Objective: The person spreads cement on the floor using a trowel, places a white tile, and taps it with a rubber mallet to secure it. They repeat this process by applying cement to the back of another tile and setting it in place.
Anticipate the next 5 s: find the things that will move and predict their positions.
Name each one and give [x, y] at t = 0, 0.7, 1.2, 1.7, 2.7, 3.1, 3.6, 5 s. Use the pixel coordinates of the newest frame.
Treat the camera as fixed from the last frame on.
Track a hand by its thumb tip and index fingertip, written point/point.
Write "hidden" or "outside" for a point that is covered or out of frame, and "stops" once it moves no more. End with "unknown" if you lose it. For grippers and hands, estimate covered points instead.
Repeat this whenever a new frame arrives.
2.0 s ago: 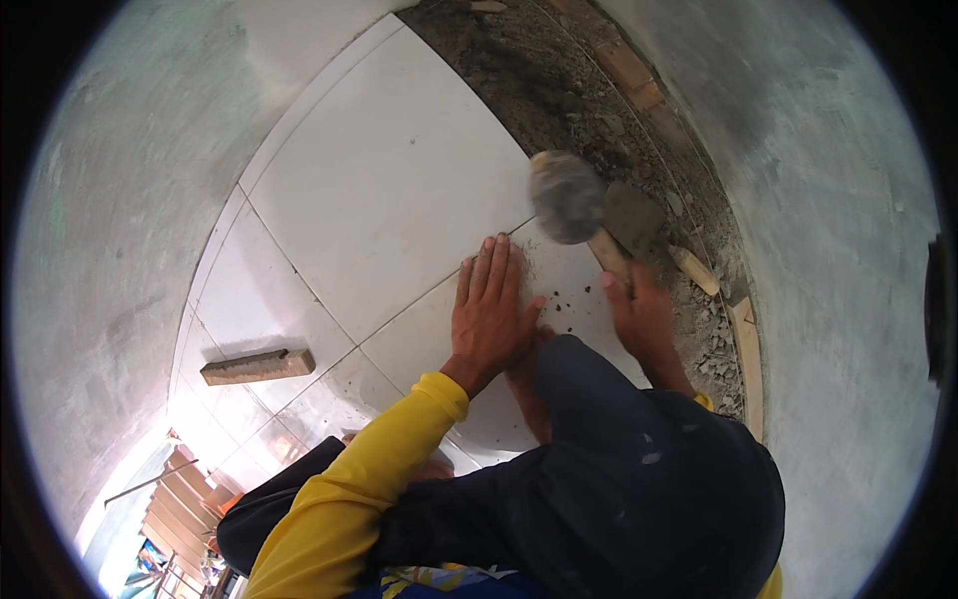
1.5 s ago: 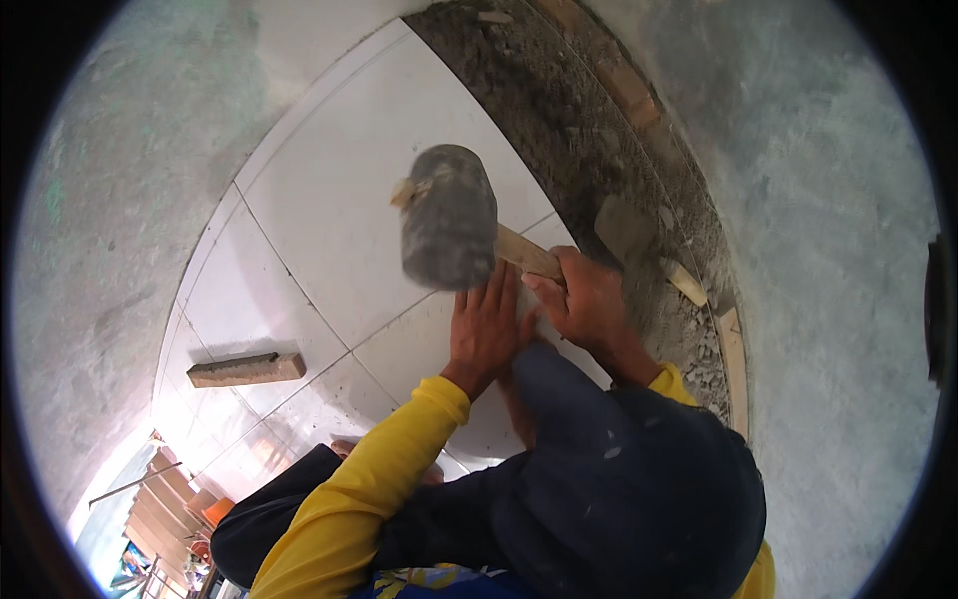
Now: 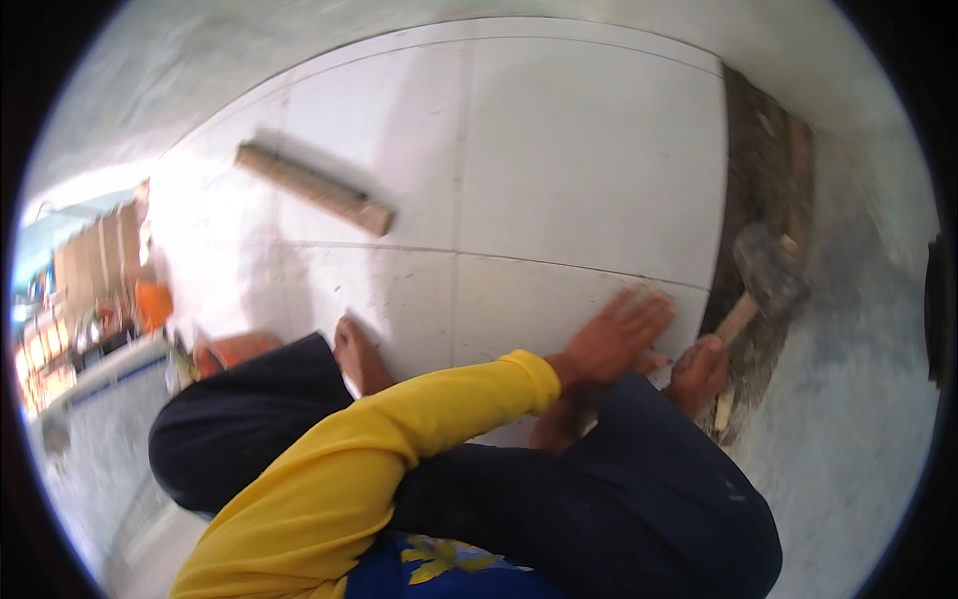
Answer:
rubber mallet with wooden handle: [768, 271] [617, 195] [677, 182] [644, 157] [726, 208] [625, 232] [596, 239] [641, 234]
left hand: [650, 360]/[659, 305] [571, 310]/[559, 257] [555, 270]/[543, 223] [526, 197]/[504, 141] [489, 156]/[485, 128] [491, 74]/[474, 66] [483, 85]/[467, 76] [507, 93]/[496, 71]
right hand: [714, 339]/[697, 344] [623, 286]/[630, 292] [656, 270]/[641, 284] [628, 250]/[624, 270] [676, 297]/[665, 307] [601, 329]/[607, 331] [582, 333]/[594, 332] [610, 328]/[618, 332]

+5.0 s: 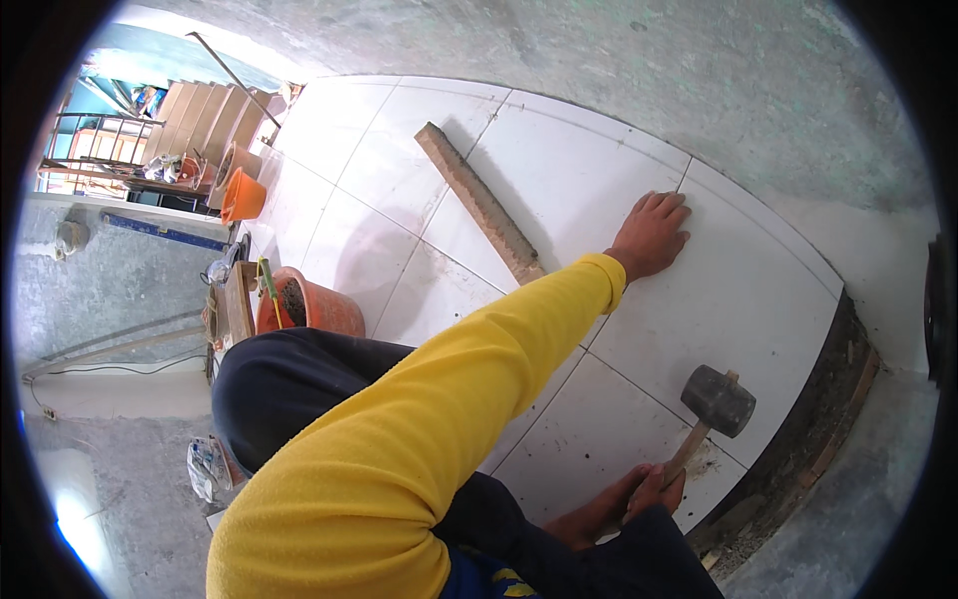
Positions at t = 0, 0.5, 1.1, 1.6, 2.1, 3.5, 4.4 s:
rubber mallet with wooden handle: [717, 401] [718, 401] [722, 404] [728, 403] [700, 379] [633, 360] [698, 410]
left hand: [685, 237]/[686, 212] [668, 232]/[680, 211] [612, 258]/[650, 242] [556, 367]/[575, 360] [575, 427]/[601, 394] [587, 430]/[602, 384] [584, 433]/[610, 394]
right hand: [655, 465]/[657, 470] [657, 463]/[658, 468] [662, 463]/[659, 470] [666, 461]/[662, 468] [697, 438]/[715, 432] [644, 423]/[666, 418] [673, 464]/[678, 463]

